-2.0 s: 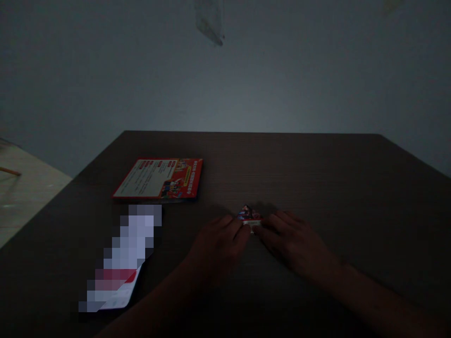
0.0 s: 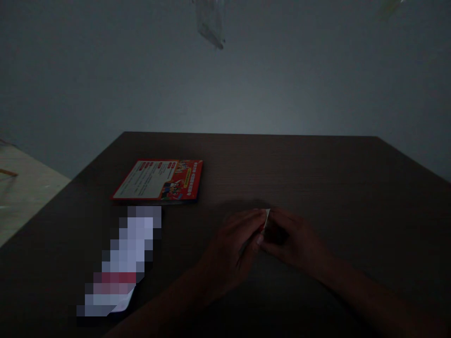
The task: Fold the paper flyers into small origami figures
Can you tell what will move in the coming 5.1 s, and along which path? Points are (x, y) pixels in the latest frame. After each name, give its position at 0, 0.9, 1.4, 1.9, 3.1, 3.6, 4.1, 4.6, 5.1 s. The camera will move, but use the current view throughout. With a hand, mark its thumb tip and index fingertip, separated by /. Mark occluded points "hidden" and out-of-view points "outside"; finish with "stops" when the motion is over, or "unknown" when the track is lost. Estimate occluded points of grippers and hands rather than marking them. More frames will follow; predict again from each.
small folded red and white flyer: (264, 227) (263, 232) (253, 228) (253, 231) (270, 275) (271, 274) (270, 275) (267, 273) (259, 250)
left hand: (260, 240)/(271, 218) (258, 243)/(270, 216) (255, 235)/(258, 221) (253, 230)/(257, 234) (274, 263)/(261, 276) (276, 263)/(270, 280) (276, 264)/(271, 279) (275, 263)/(270, 276) (267, 244)/(263, 246)
right hand: (260, 239)/(261, 229) (280, 239)/(264, 219) (270, 239)/(264, 234) (275, 236)/(274, 236) (275, 249)/(265, 249) (275, 244)/(273, 252) (273, 248)/(271, 254) (269, 246)/(273, 256) (275, 231)/(279, 242)

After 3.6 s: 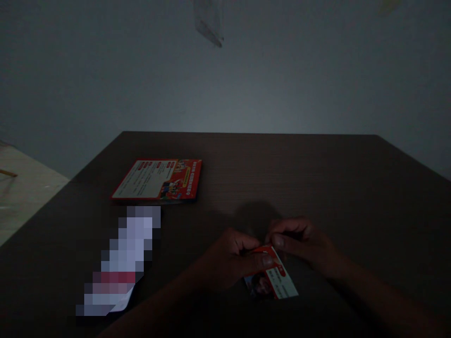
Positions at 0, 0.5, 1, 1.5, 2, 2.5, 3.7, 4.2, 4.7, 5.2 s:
small folded red and white flyer: (270, 273) (269, 273) (266, 271) (258, 249) (256, 254) (264, 238) (263, 252) (264, 252) (264, 256) (264, 249)
left hand: (275, 262)/(269, 279) (275, 263)/(270, 277) (274, 262)/(269, 275) (266, 243)/(262, 245) (266, 249)/(262, 250) (261, 236)/(267, 237) (263, 245)/(266, 247) (259, 243)/(267, 251) (255, 246)/(263, 246) (249, 229)/(254, 239)
right hand: (274, 243)/(272, 251) (272, 247)/(270, 253) (268, 245)/(272, 255) (274, 230)/(278, 241) (272, 235)/(273, 247) (279, 219)/(278, 229) (283, 240)/(278, 250) (285, 240)/(280, 250) (283, 240)/(282, 252) (283, 233)/(286, 247)

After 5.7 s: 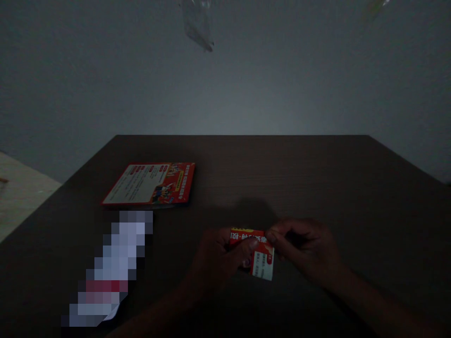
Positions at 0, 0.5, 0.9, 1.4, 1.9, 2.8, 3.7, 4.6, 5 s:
small folded red and white flyer: (253, 253) (254, 256) (254, 252) (256, 252) (258, 256) (259, 262) (259, 273) (259, 263) (260, 261)
left hand: (256, 242)/(256, 252) (245, 232)/(255, 256) (246, 230)/(251, 248) (241, 230)/(243, 253) (243, 235)/(246, 261) (245, 236)/(236, 261) (256, 252)/(259, 256) (244, 242)/(246, 249) (243, 241)/(243, 246)
right hand: (268, 235)/(271, 247) (268, 234)/(270, 245) (269, 233)/(269, 244) (270, 233)/(272, 244) (272, 235)/(272, 244) (271, 239)/(274, 251) (266, 251)/(272, 264) (273, 243)/(276, 255) (274, 241)/(277, 254)

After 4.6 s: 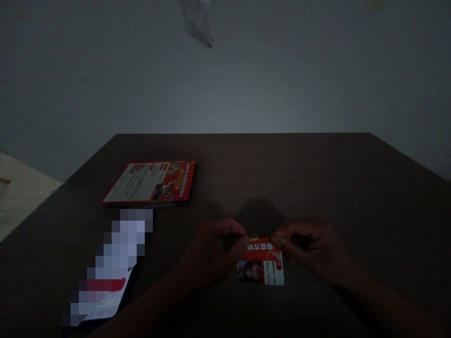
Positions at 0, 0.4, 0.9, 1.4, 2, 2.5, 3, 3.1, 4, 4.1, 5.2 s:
small folded red and white flyer: (260, 261) (260, 259) (260, 250) (257, 251) (261, 241) (263, 246) (256, 237) (249, 227) (252, 238) (249, 246) (253, 255)
left hand: (245, 240)/(247, 247) (244, 239)/(244, 244) (244, 225)/(242, 243) (241, 222)/(240, 244) (244, 226)/(244, 240) (250, 246)/(261, 238) (248, 239)/(256, 235) (247, 231)/(251, 226) (262, 243)/(260, 237) (263, 248)/(260, 246) (253, 242)/(248, 243)
right hand: (274, 241)/(277, 252) (275, 239)/(278, 252) (274, 231)/(279, 245) (272, 232)/(272, 243) (276, 222)/(277, 233) (271, 223)/(271, 234) (277, 215)/(271, 234) (278, 221)/(268, 220) (276, 242)/(271, 244) (275, 247)/(269, 252) (276, 249)/(270, 256)

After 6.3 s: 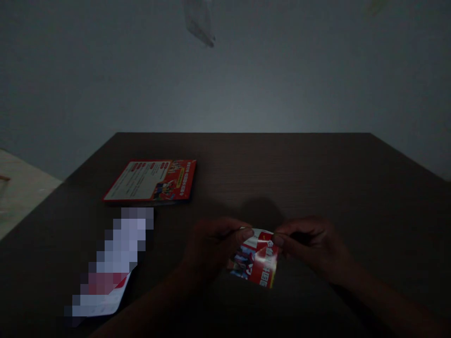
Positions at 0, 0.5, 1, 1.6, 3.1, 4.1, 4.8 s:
small folded red and white flyer: (254, 256) (258, 254) (261, 251) (260, 252) (255, 238) (260, 231) (262, 232)
left hand: (249, 232)/(251, 235) (250, 236)/(243, 265) (251, 242)/(247, 273) (249, 237)/(246, 260) (256, 266)/(253, 223) (238, 229)/(238, 241) (239, 231)/(239, 241)
right hand: (275, 240)/(274, 249) (278, 237)/(275, 243) (276, 235)/(274, 241) (277, 238)/(278, 247) (270, 228)/(272, 238) (280, 224)/(277, 230) (279, 225)/(277, 231)

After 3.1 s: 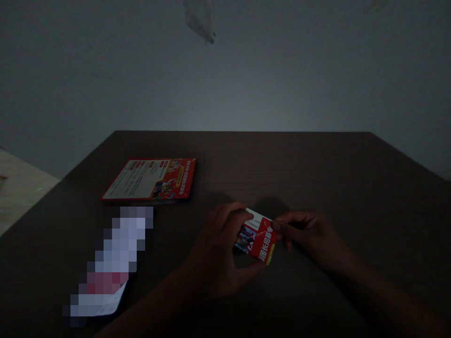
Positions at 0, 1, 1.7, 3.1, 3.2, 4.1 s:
small folded red and white flyer: (256, 236) (261, 229) (263, 229) (253, 251) (253, 250) (253, 257)
left hand: (257, 264)/(255, 220) (240, 226)/(239, 239) (240, 229)/(240, 239) (240, 227)/(242, 231) (239, 226)/(241, 232) (253, 239)/(254, 242)
right hand: (271, 225)/(274, 235) (281, 222)/(278, 227) (280, 222)/(279, 228) (273, 240)/(273, 249) (274, 240)/(272, 249) (273, 247)/(270, 254)

